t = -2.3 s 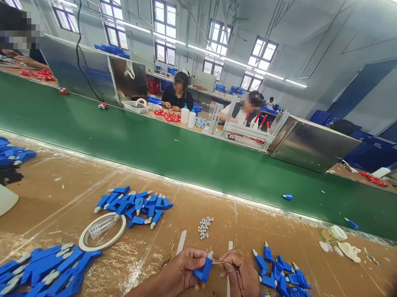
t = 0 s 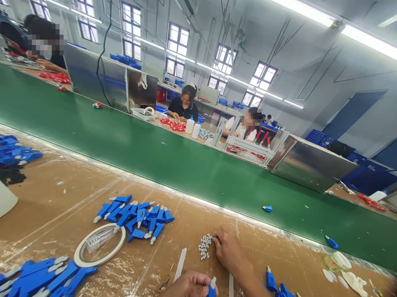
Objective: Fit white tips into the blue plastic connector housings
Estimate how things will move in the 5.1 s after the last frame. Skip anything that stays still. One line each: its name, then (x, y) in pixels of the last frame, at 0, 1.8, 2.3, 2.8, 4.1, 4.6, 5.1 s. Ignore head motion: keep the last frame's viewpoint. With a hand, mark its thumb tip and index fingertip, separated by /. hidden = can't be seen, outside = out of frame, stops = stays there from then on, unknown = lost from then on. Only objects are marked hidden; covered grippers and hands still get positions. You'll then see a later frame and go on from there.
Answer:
blue connector housing: (212, 290) (207, 287) (208, 287) (209, 292) (208, 267) hidden hidden
left hand: (209, 291)/outside (207, 277)/(212, 287) (210, 278)/(214, 290) (212, 283)/(214, 295) (209, 263)/(208, 265) unknown

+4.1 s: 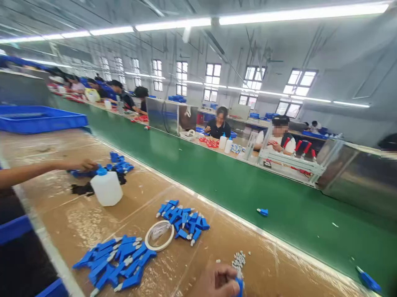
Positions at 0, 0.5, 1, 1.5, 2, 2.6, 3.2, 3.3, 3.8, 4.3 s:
blue connector housing: (263, 212) (263, 212) (263, 212) (270, 211) (287, 245) outside outside outside outside outside
blue connector housing: (368, 280) (368, 280) (368, 280) (368, 280) (347, 295) hidden hidden hidden hidden hidden

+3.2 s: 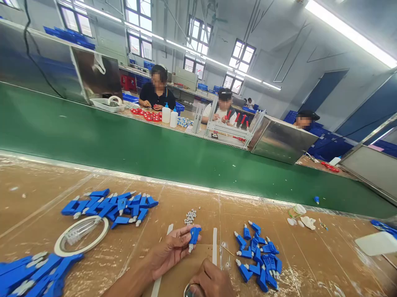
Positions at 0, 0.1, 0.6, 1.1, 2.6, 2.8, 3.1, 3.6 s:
blue connector housing: (194, 237) (194, 240) (197, 238) (202, 228) (198, 229) (196, 230) (192, 234) (190, 237)
thin wooden stick: hidden hidden (202, 277) (207, 245) hidden hidden hidden hidden
left hand: (194, 238)/(197, 229) (194, 239)/(197, 232) (197, 243)/(203, 238) (199, 243)/(205, 241) (197, 244)/(204, 240) (196, 243)/(204, 239) (198, 244)/(205, 240) (197, 246)/(204, 240)
right hand: (191, 282)/(189, 286) (192, 279)/(190, 290) (210, 263)/(206, 273) (216, 242)/(208, 247) unknown

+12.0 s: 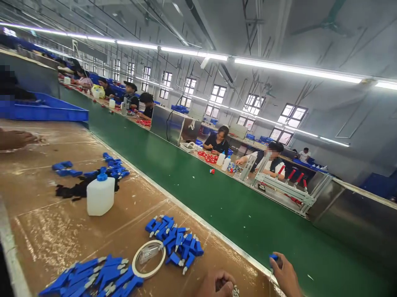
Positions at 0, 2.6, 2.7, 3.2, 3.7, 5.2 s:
blue connector housing: (274, 257) outside outside outside stops
left hand: (237, 283)/(238, 286) outside outside outside outside outside
right hand: (270, 257)/(269, 258) outside outside outside outside outside

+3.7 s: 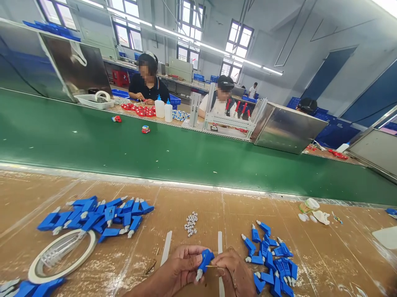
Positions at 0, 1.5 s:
thin wooden stick: (212, 266) outside
right hand: (222, 272)/(212, 270) outside

